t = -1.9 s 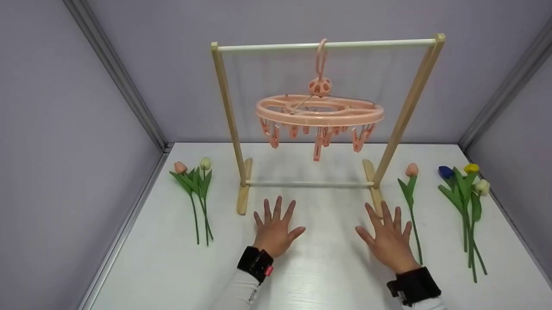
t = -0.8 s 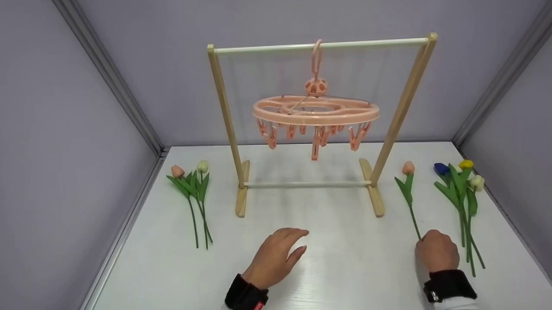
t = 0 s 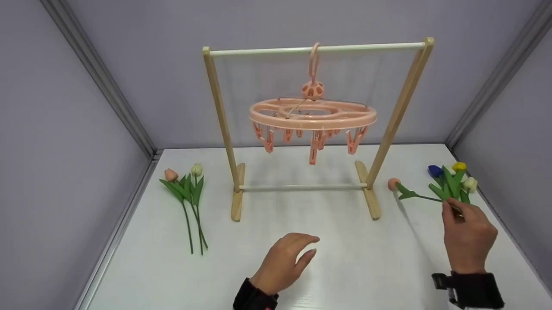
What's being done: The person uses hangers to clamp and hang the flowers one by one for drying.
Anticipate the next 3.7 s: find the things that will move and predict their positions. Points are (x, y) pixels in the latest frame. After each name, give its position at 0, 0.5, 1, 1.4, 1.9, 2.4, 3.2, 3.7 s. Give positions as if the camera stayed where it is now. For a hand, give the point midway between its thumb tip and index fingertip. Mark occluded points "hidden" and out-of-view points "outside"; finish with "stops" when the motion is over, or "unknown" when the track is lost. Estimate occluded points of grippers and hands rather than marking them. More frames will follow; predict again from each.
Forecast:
pink tulip: (417, 195) (411, 201) (370, 234) (349, 229) (331, 222) (316, 212) (299, 173) (302, 172)
left hand: (318, 243) (330, 232) (348, 226) (348, 227) (330, 216) (313, 197) (297, 159) (297, 157)
right hand: (445, 200) (441, 196) (390, 205) (361, 200) (337, 222) (319, 205) (306, 141) (313, 143)

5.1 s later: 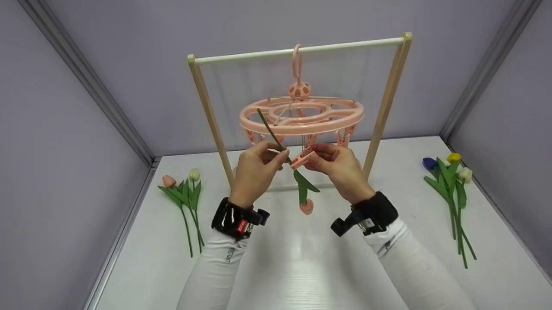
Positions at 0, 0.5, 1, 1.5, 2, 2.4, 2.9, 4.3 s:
pink tulip: (293, 168) (292, 165) (291, 163) (291, 162) (284, 158) stops
yellow tulip: (451, 196) (451, 196) (451, 196) (451, 196) (451, 196) (451, 196) (451, 196) (463, 172)
left hand: (289, 151) (285, 150) (280, 148) (277, 152) (275, 178) (287, 214) (311, 255) (321, 260)
right hand: (306, 151) (307, 151) (324, 166) (347, 184) (388, 195) (422, 209) (454, 229) (485, 194)

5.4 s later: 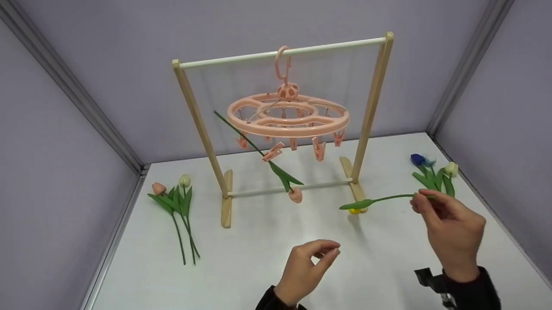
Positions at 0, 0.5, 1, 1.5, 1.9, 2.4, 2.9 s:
yellow tulip: (376, 201) (332, 222) (331, 218) (325, 225) (320, 218) (308, 204) (302, 193)
left hand: (339, 245) (346, 212) (338, 211) (326, 210) (321, 211) (313, 198) (305, 187)
right hand: (416, 194) (367, 205) (352, 206) (323, 224) (319, 217) (323, 147) (310, 141)

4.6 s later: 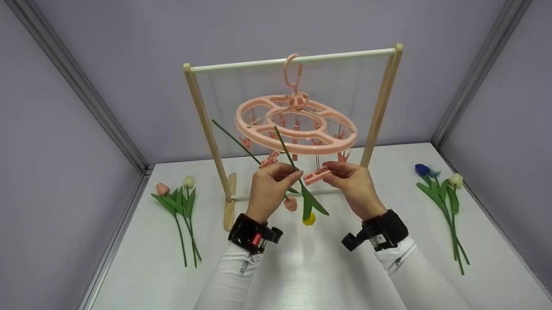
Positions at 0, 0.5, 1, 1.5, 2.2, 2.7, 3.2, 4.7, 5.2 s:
yellow tulip: (302, 183) (305, 181) (309, 180) (302, 176) (315, 172) (331, 150) stops
light blue flower: (444, 199) (444, 199) (444, 199) (444, 199) (444, 199) (444, 199) (444, 199) (443, 199) (454, 186)
left hand: (303, 171) (306, 169) (304, 168) (298, 166) (295, 166) (294, 171) (294, 211) (312, 285) (313, 286)
right hand: (322, 169) (319, 169) (320, 168) (337, 182) (352, 194) (369, 195) (420, 205) (456, 240) (478, 208)

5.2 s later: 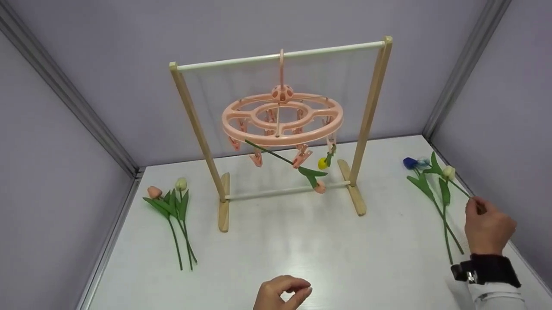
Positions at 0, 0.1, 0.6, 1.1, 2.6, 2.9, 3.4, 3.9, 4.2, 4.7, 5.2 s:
light blue flower: (447, 177) (447, 175) (433, 162) (396, 178) (319, 222) (315, 222) (308, 226) (302, 220) (297, 211) (289, 205) (282, 199)
left hand: (311, 283) (310, 283) (303, 266) (298, 231) (331, 219) (325, 218) (316, 218) (306, 210) (300, 205) (292, 200) (286, 193)
right hand: (471, 198) (474, 192) (477, 177) (448, 191) (357, 208) (342, 217) (310, 230) (305, 221) (306, 178) (287, 156) (286, 160)

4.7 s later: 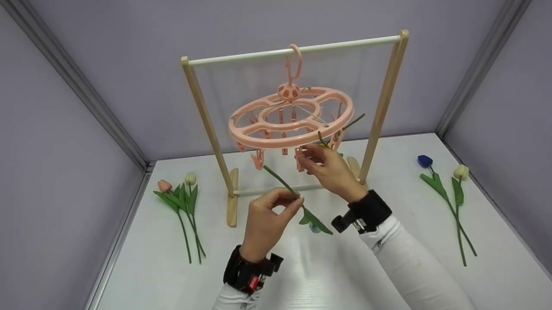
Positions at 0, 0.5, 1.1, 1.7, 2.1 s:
light blue flower: (301, 202) (295, 197) (292, 190) (293, 186) (294, 184)
left hand: (303, 197) (296, 190) (294, 182) (295, 178) (295, 174)

